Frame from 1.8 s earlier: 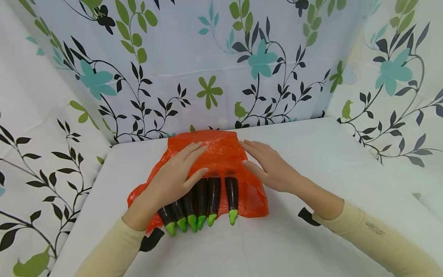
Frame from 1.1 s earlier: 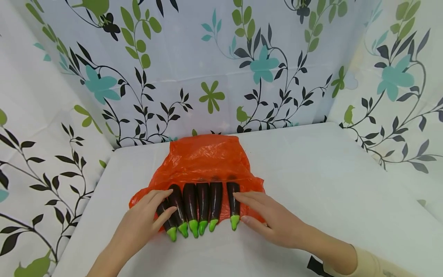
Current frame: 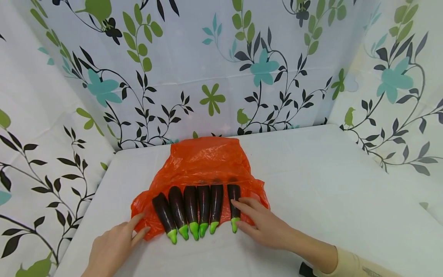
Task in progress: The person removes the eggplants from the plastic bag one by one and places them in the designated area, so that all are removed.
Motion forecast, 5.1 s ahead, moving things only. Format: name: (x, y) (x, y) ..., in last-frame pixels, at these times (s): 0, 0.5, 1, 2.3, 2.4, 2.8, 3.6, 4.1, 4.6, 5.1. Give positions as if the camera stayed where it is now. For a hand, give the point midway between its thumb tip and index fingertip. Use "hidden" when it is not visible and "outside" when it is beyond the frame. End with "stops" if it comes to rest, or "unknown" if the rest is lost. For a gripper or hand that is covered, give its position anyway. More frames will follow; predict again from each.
dark purple eggplant with light green stem: (235, 205) (235, 205) (234, 205) (235, 212) (234, 221) (240, 190) (259, 149) (266, 144) (264, 147) (261, 154)
right hand: (230, 212) (229, 206) (227, 208) (231, 227) (232, 233) (244, 206) (260, 156) (263, 148) (260, 152) (257, 157)

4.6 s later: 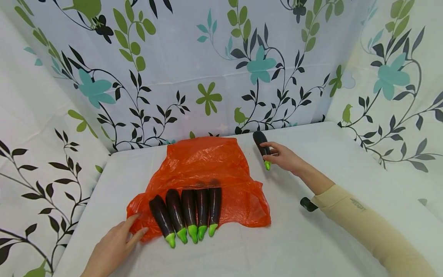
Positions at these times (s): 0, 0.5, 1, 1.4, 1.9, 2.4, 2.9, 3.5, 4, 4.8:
dark purple eggplant with light green stem: (262, 148) (260, 154) stops
right hand: (258, 151) (255, 157) (255, 157) (254, 157) (257, 154) (258, 150) (249, 159) (233, 185) (222, 205) (211, 209)

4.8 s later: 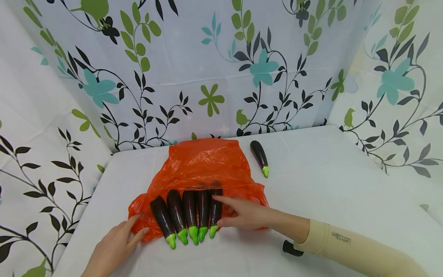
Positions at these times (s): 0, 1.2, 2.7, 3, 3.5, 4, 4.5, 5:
dark purple eggplant with light green stem: (216, 210) (219, 209) (229, 210) (230, 211) (230, 221) (235, 192) (260, 152) (273, 144)
right hand: (212, 210) (212, 212) (225, 217) (225, 220) (228, 233) (236, 207) (258, 165) (268, 151)

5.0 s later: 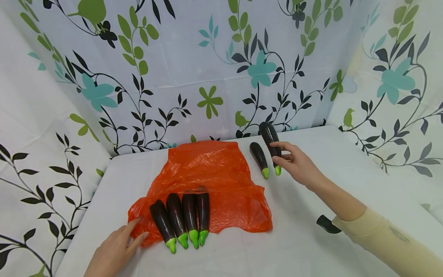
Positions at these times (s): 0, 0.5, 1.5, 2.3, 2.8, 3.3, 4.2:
dark purple eggplant with light green stem: (272, 145) (276, 147) (271, 157) stops
right hand: (267, 152) (272, 152) (265, 159) (265, 159) (266, 158) (268, 153) (248, 174)

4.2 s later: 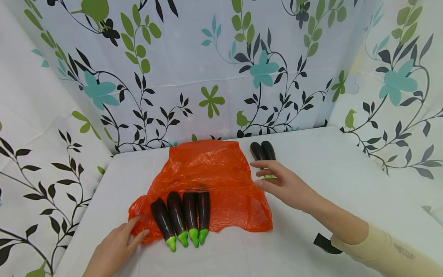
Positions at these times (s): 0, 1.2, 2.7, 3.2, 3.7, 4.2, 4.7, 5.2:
dark purple eggplant with deeper green stem: (204, 214) (204, 214) (204, 214) (204, 214) (208, 214) (218, 213) (222, 214) (228, 214)
right hand: (250, 174) (213, 214) (199, 218) (196, 218) (201, 215) (212, 215) (217, 215) (223, 215)

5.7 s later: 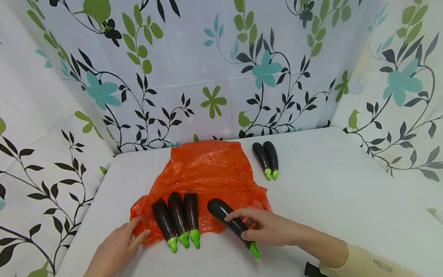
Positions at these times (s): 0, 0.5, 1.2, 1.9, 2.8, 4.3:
dark purple eggplant with deeper green stem: (233, 223) (239, 227) (259, 187) (279, 154) (293, 151) (283, 158)
right hand: (231, 227) (237, 233) (258, 192) (275, 154) (285, 149) (276, 155)

